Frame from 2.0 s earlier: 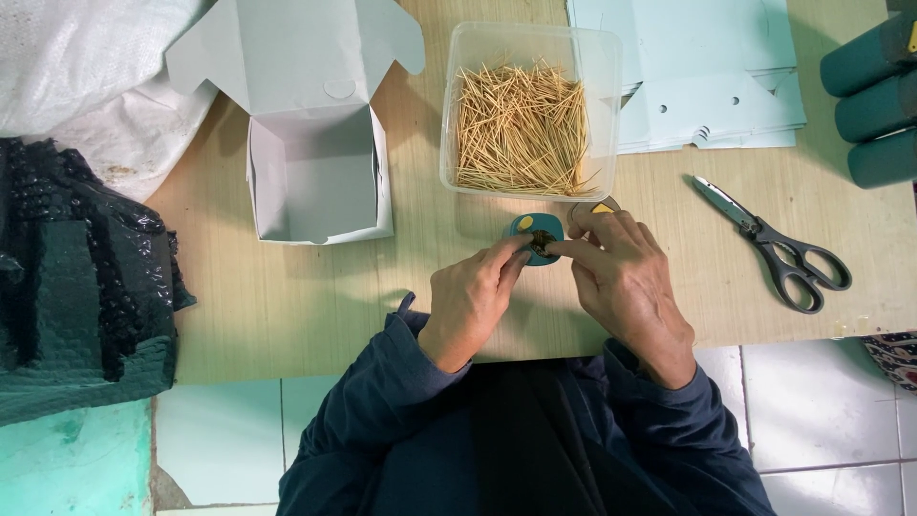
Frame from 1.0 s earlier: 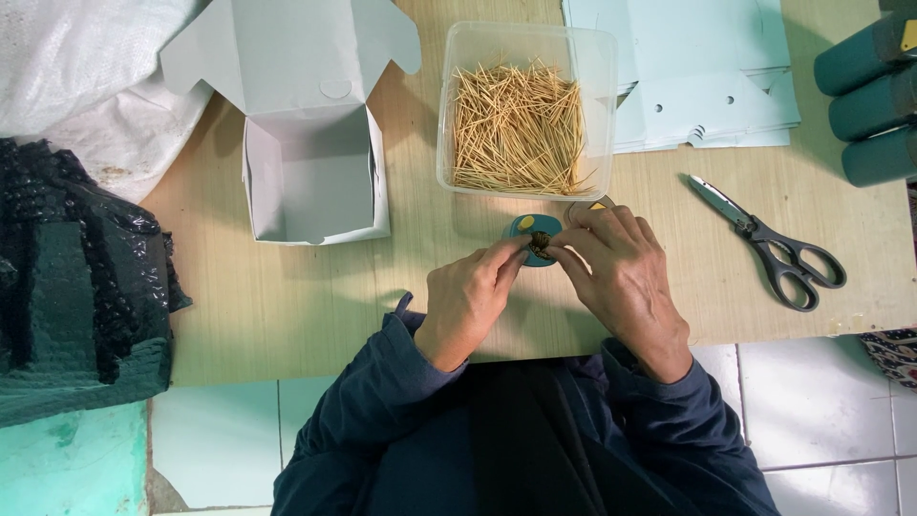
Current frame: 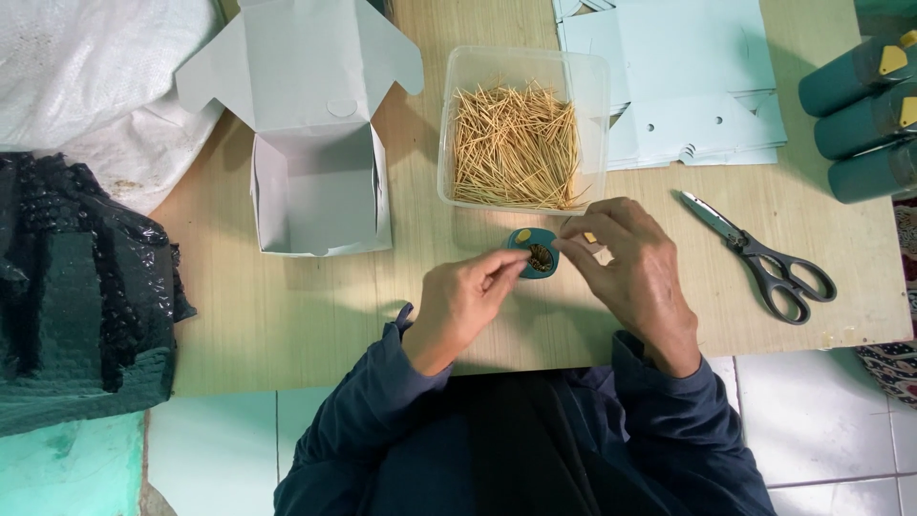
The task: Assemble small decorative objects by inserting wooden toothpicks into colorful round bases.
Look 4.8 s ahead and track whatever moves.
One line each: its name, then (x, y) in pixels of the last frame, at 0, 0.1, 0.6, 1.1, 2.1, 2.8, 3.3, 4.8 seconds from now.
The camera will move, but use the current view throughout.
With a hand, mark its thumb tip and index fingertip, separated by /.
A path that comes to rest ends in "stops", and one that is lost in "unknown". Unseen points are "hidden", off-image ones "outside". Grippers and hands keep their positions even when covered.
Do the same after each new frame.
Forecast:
small bunch of wooden toothpicks: hidden hidden hidden (546, 142) (583, 100) (584, 90) (593, 90) (557, 109)
left hand: (516, 264)/(525, 258) (504, 230)/(512, 219) (524, 161)/(514, 179) (542, 139)/(527, 128) (539, 109)/(539, 112) (572, 75)/(573, 79) (531, 103)/(529, 113) (549, 84)/(548, 82)
right hand: (560, 241)/(564, 235) (573, 215)/(578, 211) (558, 127)/(554, 123) (550, 147)/(544, 137) (583, 104)/(587, 98) (594, 95)/(591, 100) (599, 90)/(591, 91) (565, 113)/(563, 120)

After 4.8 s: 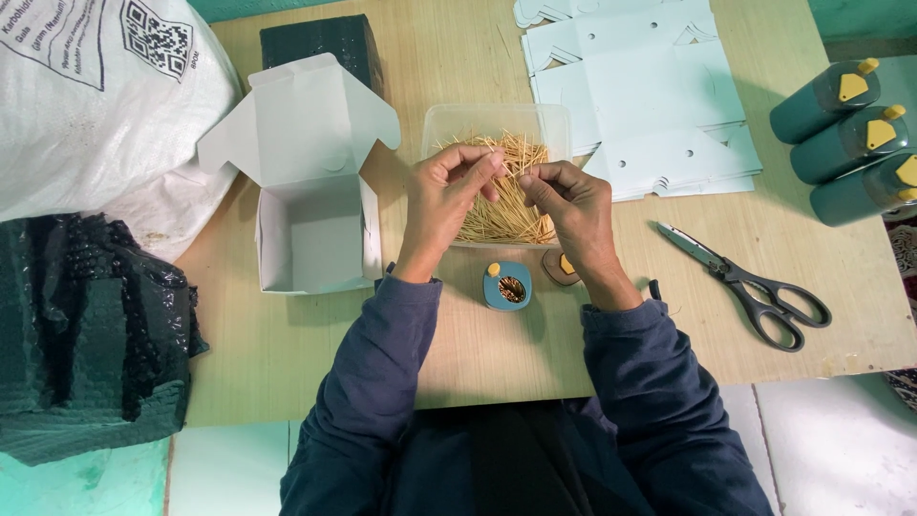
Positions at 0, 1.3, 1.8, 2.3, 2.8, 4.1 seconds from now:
small bunch of wooden toothpicks: (513, 175) (541, 259) (550, 291) (540, 296) stops
left hand: (500, 157)/(502, 153) (536, 273)/(534, 269) (548, 297)/(552, 292) (529, 303)/(537, 297) stops
right hand: (521, 177)/(522, 183) (551, 262)/(550, 239) (556, 286)/(557, 282) (551, 293)/(555, 293) (550, 298)/(551, 296) (558, 294)/(554, 289)

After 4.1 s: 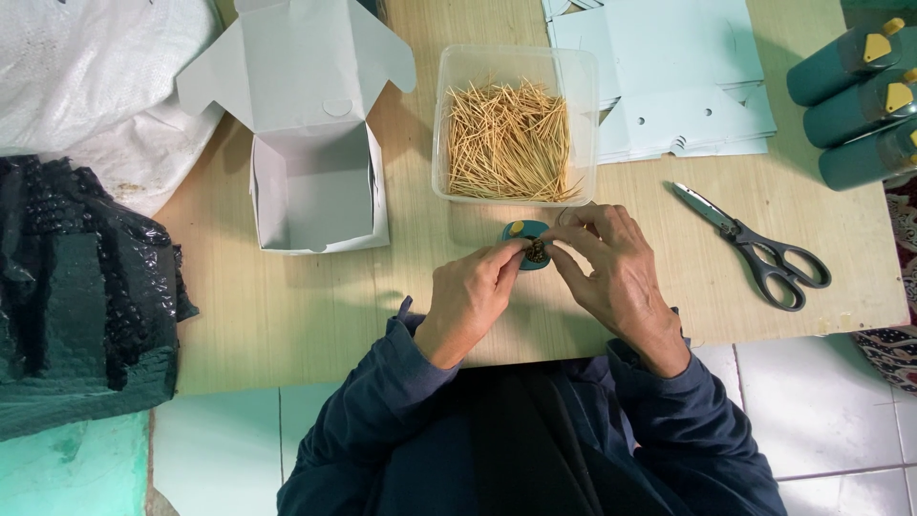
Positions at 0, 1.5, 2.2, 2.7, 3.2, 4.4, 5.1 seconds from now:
small bunch of wooden toothpicks: hidden hidden (525, 107) (517, 106) (499, 128) (502, 117) (525, 111)
left hand: (518, 256)/(527, 247) (510, 142)/(517, 136) (502, 109)/(512, 99) (513, 122)/(513, 119) (500, 130)/(502, 126) (505, 125)/(504, 123) (517, 120)/(516, 114)
right hand: (550, 242)/(545, 237) (546, 132)/(546, 132) (540, 113)/(536, 124) (526, 103)/(522, 99) (528, 133)/(523, 139) (526, 145)/(524, 149) (541, 120)/(542, 118)

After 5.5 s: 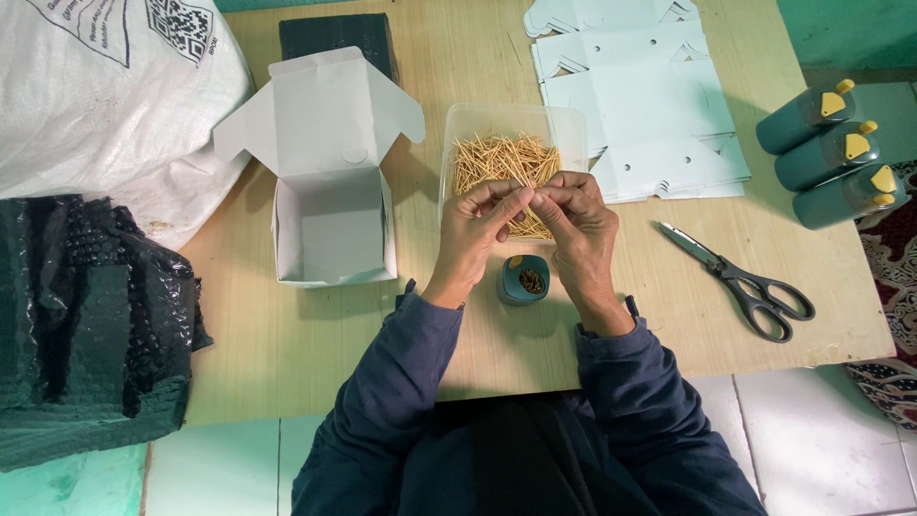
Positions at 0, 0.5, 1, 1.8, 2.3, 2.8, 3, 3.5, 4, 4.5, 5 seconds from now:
small bunch of wooden toothpicks: (521, 181) (488, 162) (514, 186) (538, 248) (543, 282) (537, 286) stops
left hand: (526, 195)/(524, 186) (496, 181)/(497, 176) (513, 194)/(513, 190) (536, 257)/(537, 253) (534, 291)/(541, 290) (521, 284)/(529, 275) (512, 292)/(520, 285) (517, 301)/(527, 282) (523, 300)/(532, 287) (519, 303)/(527, 292) (524, 309)/(531, 292)
right hand: (533, 195)/(531, 190) (533, 193)/(539, 196) (522, 183)/(520, 177) (549, 219)/(555, 201) (545, 269)/(550, 255) (555, 271)/(561, 265) (546, 274)/(551, 270) (535, 289)/(547, 277) (546, 280)/(547, 271) (546, 291)/(542, 274) (541, 288)/(542, 284)

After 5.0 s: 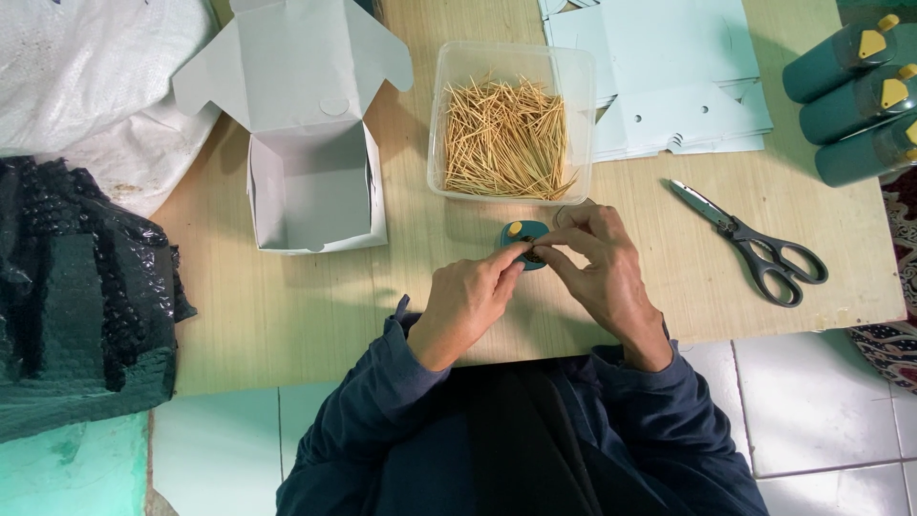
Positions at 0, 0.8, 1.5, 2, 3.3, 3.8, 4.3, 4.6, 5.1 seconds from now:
small bunch of wooden toothpicks: hidden hidden hidden hidden (499, 89) (510, 101) (489, 82) (506, 90) (486, 73)
left hand: (518, 267)/(526, 250) (512, 268)/(519, 254) (510, 272)/(523, 258) (499, 211)/(511, 199) (488, 95)/(498, 82) (512, 112)/(514, 105) (492, 91)/(494, 85) (503, 96)/(506, 91) (488, 86)/(491, 81)
right hand: (537, 245)/(538, 241) (531, 249)/(534, 243) (567, 244)/(539, 247) (567, 208)/(571, 199) (519, 120)/(520, 124) (513, 86)/(515, 91) (518, 132)/(514, 137) (515, 81)/(509, 81) (515, 140)/(513, 142)

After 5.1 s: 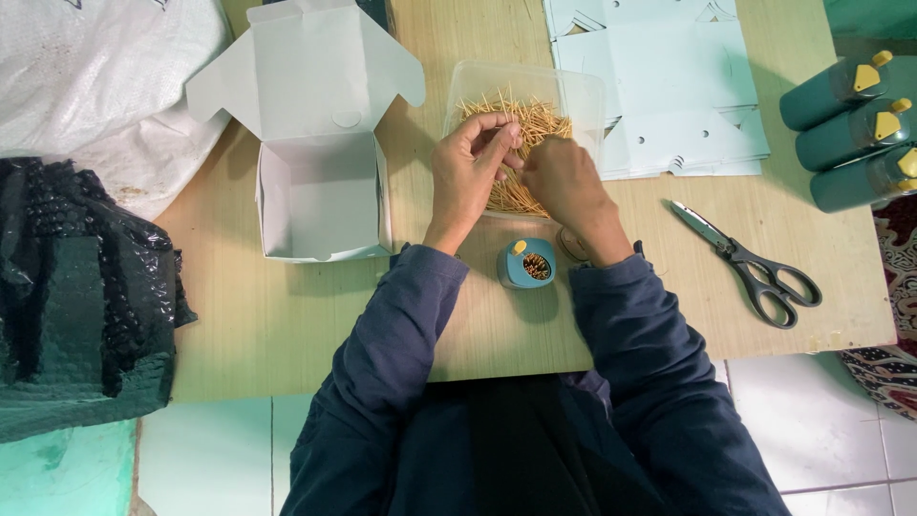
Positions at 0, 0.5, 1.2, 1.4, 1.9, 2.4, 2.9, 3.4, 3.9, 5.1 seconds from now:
small bunch of wooden toothpicks: (512, 115) (518, 124) (516, 121) (513, 113) (511, 110) (515, 111) (540, 171) (560, 264) (539, 271) (529, 271)
left hand: (513, 128)/(515, 122) (520, 133)/(519, 129) (517, 133)/(518, 130) (519, 130)/(518, 130) (515, 123)/(516, 125) (517, 124)/(518, 126) (544, 181)/(544, 177) (548, 272)/(554, 263) (523, 273)/(527, 263) (520, 277)/(520, 271)
right hand: (532, 174)/(529, 176) (546, 138)/(544, 150) (533, 129)/(533, 136) (527, 160)/(528, 171) (536, 144)/(532, 144) (542, 132)/(538, 130) (546, 162)/(548, 155) (567, 265)/(573, 251) (556, 268)/(558, 263) (535, 267)/(537, 260)

